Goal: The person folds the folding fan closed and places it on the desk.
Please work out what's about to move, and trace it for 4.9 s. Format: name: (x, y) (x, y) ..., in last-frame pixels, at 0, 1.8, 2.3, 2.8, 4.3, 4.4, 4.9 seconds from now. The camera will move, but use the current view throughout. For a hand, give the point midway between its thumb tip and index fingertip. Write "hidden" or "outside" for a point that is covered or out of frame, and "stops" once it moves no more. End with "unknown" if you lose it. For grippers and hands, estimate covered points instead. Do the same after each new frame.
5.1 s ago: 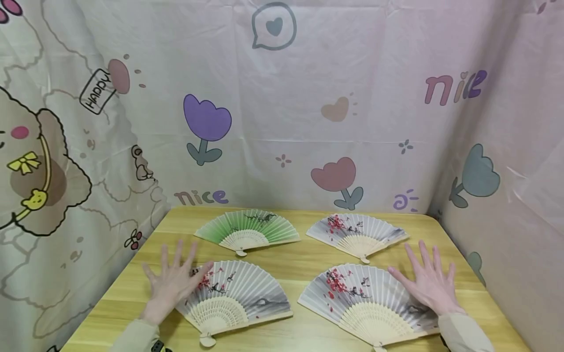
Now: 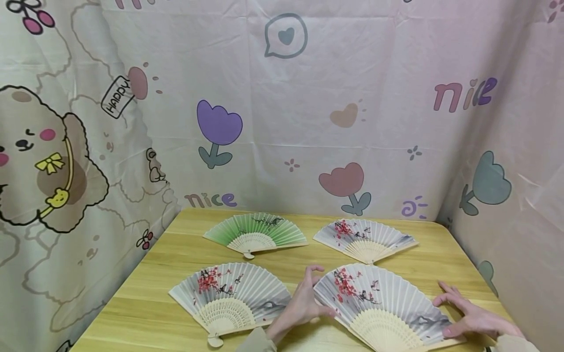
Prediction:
white folding fan with red blossoms: (379, 307) (374, 269) (373, 259) (367, 250) (338, 239) stops
left hand: (326, 295) (310, 271) (310, 267) (302, 259) stops
right hand: (438, 321) (439, 288) (439, 275) (418, 268) (349, 272) stops

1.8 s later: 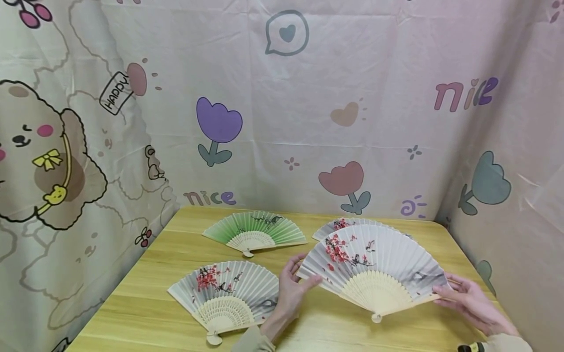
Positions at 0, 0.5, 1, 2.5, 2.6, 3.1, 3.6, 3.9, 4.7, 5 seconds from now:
white folding fan with red blossoms: (374, 268) (372, 258) (367, 249) (338, 238) (338, 238) (334, 239) (333, 242) (332, 242) (332, 250) (331, 252)
left hand: (310, 269) (309, 266) (302, 258) (309, 259) (308, 260) (305, 258) (301, 254) (302, 255) (308, 260) (310, 263)
right hand: (437, 287) (438, 275) (417, 267) (349, 271) (349, 271) (345, 270) (344, 271) (345, 273) (344, 280) (342, 280)

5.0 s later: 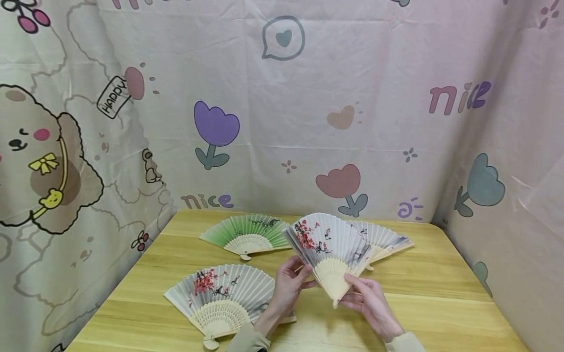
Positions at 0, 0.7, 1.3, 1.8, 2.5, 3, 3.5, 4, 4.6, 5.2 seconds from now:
white folding fan with red blossoms: (328, 254) (328, 256) (329, 260) (329, 261) (328, 264) (329, 266) (328, 269) (325, 272) (326, 273) (323, 268)
right hand: (339, 283) (339, 286) (337, 287) (337, 289) (335, 291) (336, 291) (334, 296) (331, 299) (332, 296) (331, 306)

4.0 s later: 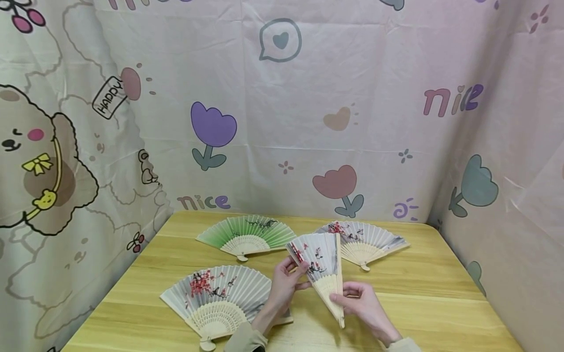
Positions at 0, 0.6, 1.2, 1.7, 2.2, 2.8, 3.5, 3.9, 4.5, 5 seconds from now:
right hand: (328, 300) (329, 296) (327, 306) (329, 311) (329, 312) (329, 313) (327, 312) (328, 314) (329, 316) (330, 319)

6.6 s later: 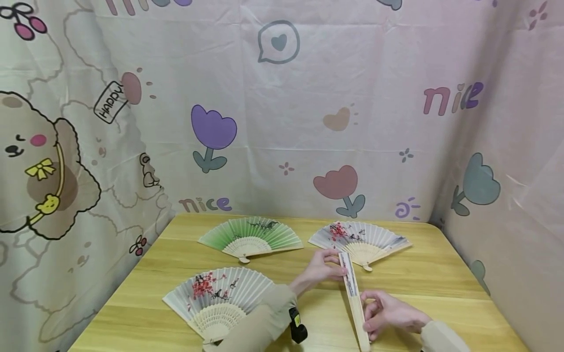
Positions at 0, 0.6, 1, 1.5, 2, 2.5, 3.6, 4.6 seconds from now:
white folding fan with red blossoms: (353, 295) (363, 303) stops
left hand: (342, 267) (351, 278) (350, 280) (350, 280) (350, 280) (348, 275) (334, 258) (333, 254)
right hand: (358, 323) (368, 326) (370, 327) (371, 327) (371, 327) (367, 310) (381, 264) (371, 257)

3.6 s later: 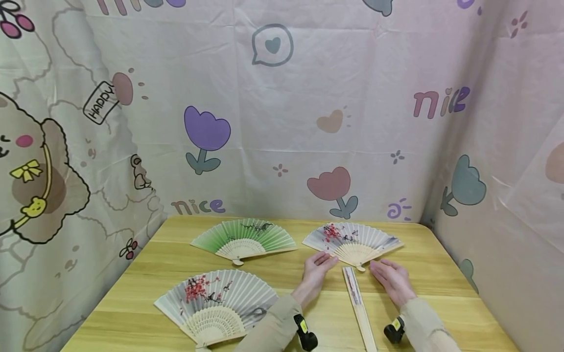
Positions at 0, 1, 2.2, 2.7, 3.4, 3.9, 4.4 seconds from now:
white folding fan with red blossoms: (353, 243) (353, 244) (347, 241) (343, 238) (337, 232) (331, 230) (324, 233)
left hand: (327, 259) (327, 255) (322, 252) (316, 247) (308, 243) (302, 243) (297, 245)
right hand: (374, 264) (364, 258) (362, 259) (356, 256) (355, 254) (353, 253) (347, 254)

